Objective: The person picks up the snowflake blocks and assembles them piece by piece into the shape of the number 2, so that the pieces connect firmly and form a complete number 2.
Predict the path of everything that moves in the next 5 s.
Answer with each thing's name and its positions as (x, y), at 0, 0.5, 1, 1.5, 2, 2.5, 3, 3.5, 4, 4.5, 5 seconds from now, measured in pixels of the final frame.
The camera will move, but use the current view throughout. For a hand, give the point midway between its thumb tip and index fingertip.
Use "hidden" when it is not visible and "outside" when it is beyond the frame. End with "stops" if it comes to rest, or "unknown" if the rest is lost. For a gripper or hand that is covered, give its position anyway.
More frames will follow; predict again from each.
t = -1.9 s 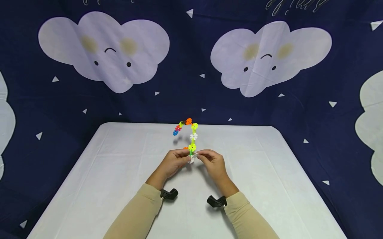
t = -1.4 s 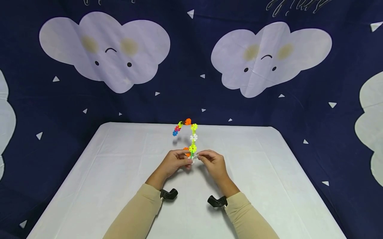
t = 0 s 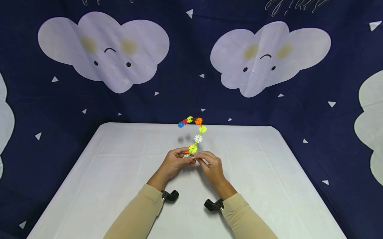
multicolored snowflake block assembly: (198, 139) (189, 132) (186, 131) (186, 132) (187, 132) (189, 133) (192, 134) (194, 136) (194, 135) (185, 130) (181, 129)
orange snowflake block: hidden (190, 156) (189, 155) (191, 157) (196, 156) (195, 150) (193, 151) (194, 154) (195, 153) (190, 145) (189, 144)
left hand: (193, 154) (186, 148) (184, 146) (184, 147) (185, 147) (187, 148) (188, 149) (190, 151) (190, 151) (184, 145) (182, 145)
right hand: (196, 157) (197, 156) (191, 157) (189, 158) (196, 157) (197, 151) (196, 152) (196, 155) (196, 154) (197, 153) (185, 164)

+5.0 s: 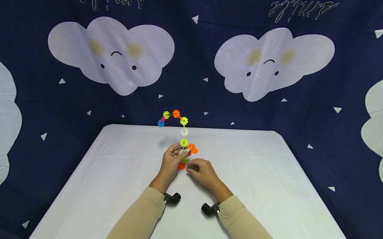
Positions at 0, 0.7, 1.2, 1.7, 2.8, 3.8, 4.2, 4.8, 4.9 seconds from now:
multicolored snowflake block assembly: (184, 132) (183, 132) (184, 133) (188, 134) (197, 140) (201, 144) (203, 147) stops
orange snowflake block: (191, 147) (191, 146) (191, 147) (193, 149) (198, 155) hidden hidden hidden hidden
orange snowflake block: (182, 167) (185, 165) (194, 163) (202, 154) (204, 154) (203, 158) stops
left hand: (185, 148) (185, 148) (185, 148) (187, 150) (193, 155) (193, 158) stops
right hand: (187, 168) (181, 166) (193, 163) (202, 155) (205, 155) (204, 159) stops

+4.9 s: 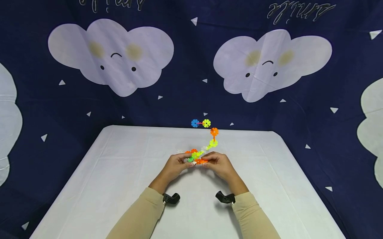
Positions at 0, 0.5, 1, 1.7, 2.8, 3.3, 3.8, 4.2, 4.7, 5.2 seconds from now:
multicolored snowflake block assembly: (205, 149) (200, 149) (198, 146) (188, 138) (184, 136) (184, 136) (187, 138) (188, 139) (191, 140) (191, 141)
orange snowflake block: (203, 161) (202, 159) (200, 158) (193, 151) (190, 149) (190, 148) (191, 150) (192, 151) (193, 153) (194, 154)
orange snowflake block: (194, 151) hidden hidden hidden (193, 152) (195, 155) (202, 152) (204, 151) (201, 151) (200, 153)
left hand: (194, 160) (194, 156) (193, 157) (186, 150) (184, 149) (183, 149) (185, 150) (186, 151) (188, 152) (189, 153)
right hand: (203, 162) (202, 159) (199, 159) (199, 156) (195, 151) (196, 154) (203, 151) (205, 152) (203, 151) (202, 152)

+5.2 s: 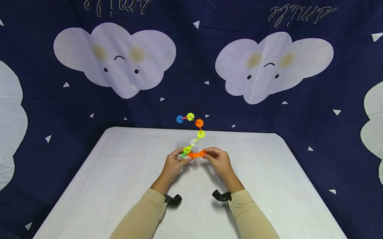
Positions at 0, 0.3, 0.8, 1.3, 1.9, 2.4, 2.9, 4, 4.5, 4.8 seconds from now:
orange snowflake block: (202, 154) (203, 155) (203, 156) (202, 156) (196, 148) (197, 149) (198, 149) (197, 150) (199, 152) (200, 153)
orange snowflake block: (190, 156) (190, 156) (190, 156) (190, 156) (190, 156) (190, 156) (190, 156) (202, 155) (208, 152) (208, 153)
right hand: (204, 153) (204, 154) (204, 155) (204, 155) (202, 155) (196, 158) (190, 157) (201, 156) (208, 153) (208, 153)

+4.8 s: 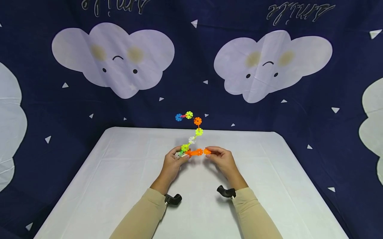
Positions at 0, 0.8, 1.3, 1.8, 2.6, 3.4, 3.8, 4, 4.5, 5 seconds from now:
multicolored snowflake block assembly: (192, 140) (194, 142) (196, 144) (198, 146) (189, 138) (190, 138) (189, 138) (188, 138) (186, 136) (185, 136)
orange snowflake block: (207, 152) (207, 154) (207, 156) (207, 157) (202, 149) (204, 149) (203, 149) (203, 148) (201, 146) (201, 146)
yellow-green snowflake block: (184, 160) (184, 160) (184, 160) (184, 160) (184, 160) (184, 162) (183, 164) (183, 164) (186, 163) (204, 154)
right hand: (207, 153) (206, 155) (207, 157) (207, 157) (196, 161) (184, 162) (184, 164) (184, 164) (187, 163) (205, 152)

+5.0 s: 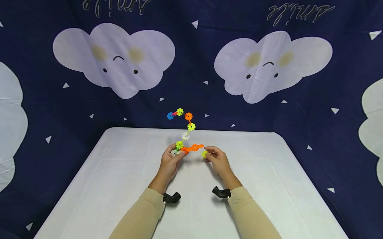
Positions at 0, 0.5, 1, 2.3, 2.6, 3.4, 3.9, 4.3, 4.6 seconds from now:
multicolored snowflake block assembly: (186, 136) (186, 137) (188, 138) (191, 141) (192, 142) (186, 137) stops
orange snowflake block: (201, 146) (201, 147) (203, 149) (202, 154) (203, 155) (200, 150) stops
right hand: (206, 153) (212, 152) (210, 150) (208, 153) (208, 154) (206, 153) (186, 158) (179, 161) (182, 170)

